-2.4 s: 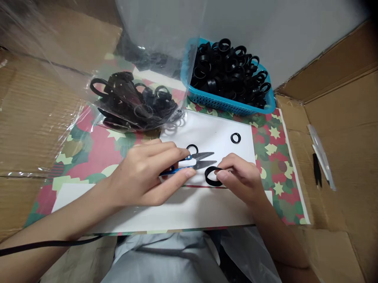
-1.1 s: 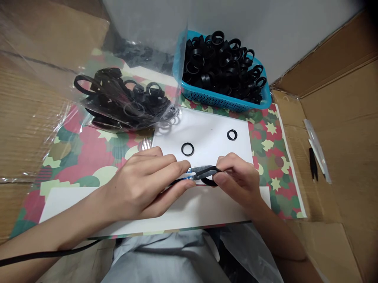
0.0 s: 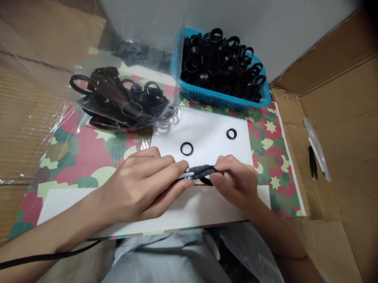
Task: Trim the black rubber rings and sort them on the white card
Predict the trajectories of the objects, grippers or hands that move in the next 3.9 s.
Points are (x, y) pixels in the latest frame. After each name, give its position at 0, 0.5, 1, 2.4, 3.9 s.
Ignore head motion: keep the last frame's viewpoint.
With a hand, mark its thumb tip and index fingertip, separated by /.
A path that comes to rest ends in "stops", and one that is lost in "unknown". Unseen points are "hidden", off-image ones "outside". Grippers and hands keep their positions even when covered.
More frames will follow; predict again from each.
blue thread snips: (193, 172) (189, 170) (183, 157) (181, 171) (181, 171)
black rubber ring: (209, 176) (206, 174) (219, 169) (203, 175) (195, 163)
left hand: (185, 180)/(190, 171) (185, 177)/(187, 169) (184, 166)/(179, 160) (186, 177)/(197, 176) (193, 173)/(195, 156)
right hand: (213, 172)/(216, 184) (209, 170)/(215, 180) (221, 161)/(224, 174) (212, 183)/(207, 179) (212, 171)/(205, 171)

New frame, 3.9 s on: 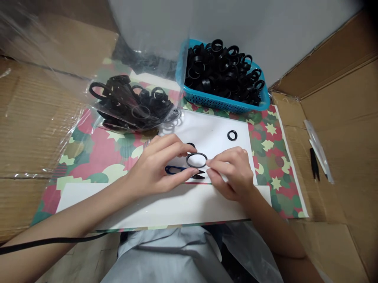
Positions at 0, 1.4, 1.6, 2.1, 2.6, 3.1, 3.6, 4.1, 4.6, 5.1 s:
black rubber ring: (197, 160) (183, 150) (183, 149) hidden hidden hidden hidden hidden hidden hidden
black rubber ring: (191, 146) (184, 150) (183, 148) hidden hidden hidden hidden hidden hidden hidden
left hand: (196, 170)/(197, 153) (173, 145)/(174, 139) (169, 145)/(169, 140) (171, 169)/(170, 161) (174, 172)/(176, 165) (175, 171)/(174, 168) (175, 171)/(175, 169) (177, 169)/(176, 167) (183, 162)/(177, 146) (185, 155)/(181, 146)
right hand: (213, 168)/(206, 167) (189, 156)/(188, 158) (186, 152)/(187, 156) unknown

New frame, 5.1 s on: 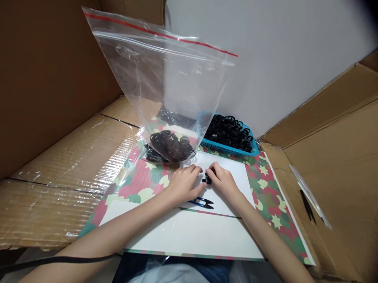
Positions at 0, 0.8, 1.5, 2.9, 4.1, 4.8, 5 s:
black rubber ring: (207, 178) (201, 179) (199, 179) (199, 179) stops
black rubber ring: (207, 178) (206, 188) stops
black rubber ring: (209, 177) (219, 173) (220, 171) (213, 186) stops
black rubber ring: (209, 177) (220, 173) (221, 171) (220, 176) stops
black rubber ring: (209, 177) (224, 179) (224, 174) (226, 185) stops
left hand: (204, 183)/(201, 176) (201, 178)/(194, 182) (196, 186)/(197, 179) (197, 186)/(198, 177) stops
right hand: (208, 169)/(210, 173) (218, 164)/(219, 167) (215, 172)/(215, 173) (232, 163)/(231, 167) (229, 165)/(230, 167) stops

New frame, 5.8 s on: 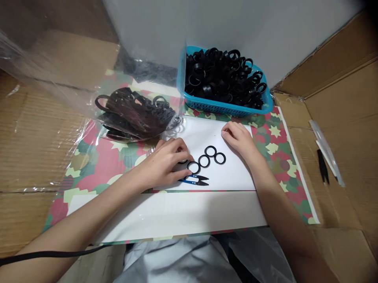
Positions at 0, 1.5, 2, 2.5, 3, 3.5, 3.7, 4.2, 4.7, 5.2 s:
black rubber ring: (193, 167) (192, 155) (181, 154) stops
black rubber ring: (204, 161) (204, 161) (204, 161) (205, 160) (199, 160) (198, 164) (198, 163) (193, 163) (181, 154) (179, 157)
left hand: (191, 170)/(193, 162) (188, 159)/(189, 151) (178, 161)/(176, 152) (185, 162)/(184, 150) (194, 169)/(193, 156) (192, 166)/(195, 162) (193, 163)/(193, 164) (194, 168)/(193, 157) (185, 162)/(182, 150) (182, 155)/(179, 145)
right hand: (224, 133)/(225, 135) (224, 133)/(225, 135) (225, 132)/(225, 135) (208, 167)/(204, 156) (199, 168)/(201, 158) (201, 164)/(202, 168) (202, 158)/(205, 167) (201, 156)/(202, 169) (214, 139)/(212, 146) (222, 164)/(219, 155)

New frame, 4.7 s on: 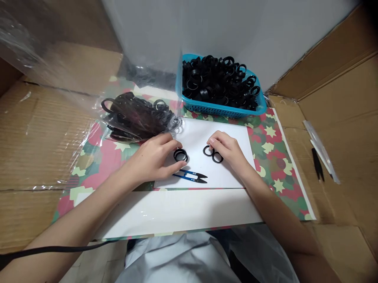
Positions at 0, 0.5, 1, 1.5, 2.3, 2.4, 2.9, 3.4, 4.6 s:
black rubber ring: (217, 157) (217, 158) (188, 160) (189, 160) (192, 158) (191, 158) (190, 156) (203, 140) (209, 149)
left hand: (184, 161)/(181, 150) (181, 154)/(178, 145) (189, 165)/(187, 167) (188, 165)/(186, 166) (190, 164)/(180, 155) (189, 164)/(178, 155) (190, 159)/(178, 150) (199, 140)/(194, 135) (200, 149)/(200, 153)
right hand: (211, 139)/(210, 146) (220, 163)/(216, 154) (197, 167)/(192, 158) (197, 164)/(198, 169) (199, 159)/(197, 164) (198, 159)/(197, 164) (196, 159)/(200, 163) (206, 147)/(201, 149) (202, 153)/(203, 159)

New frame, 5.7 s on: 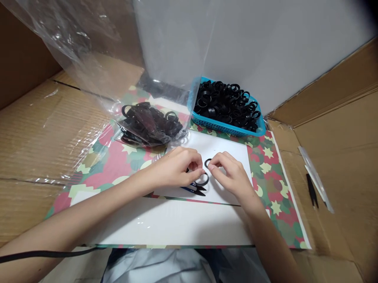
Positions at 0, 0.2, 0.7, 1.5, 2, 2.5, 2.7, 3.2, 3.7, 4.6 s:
black rubber ring: (201, 178) (196, 183) (196, 183) (210, 182) (220, 186) (215, 174) (216, 171) (214, 169) stops
left hand: (202, 171)/(200, 175) (197, 166)/(195, 169) (194, 177)/(189, 178) (210, 175)/(208, 182) (214, 180)/(215, 187) (202, 170)/(209, 174) (202, 167)/(207, 171) (206, 165)/(206, 169) (202, 166)/(204, 173) (205, 164)/(204, 171)
right hand: (209, 167)/(211, 174) (204, 166)/(208, 172) (204, 169)/(206, 175) (214, 178)/(214, 182) (226, 180)/(223, 184) (223, 176)/(218, 177) (224, 174)/(218, 175) (222, 165)/(220, 166) (217, 165)/(217, 163) (220, 165)/(220, 163)

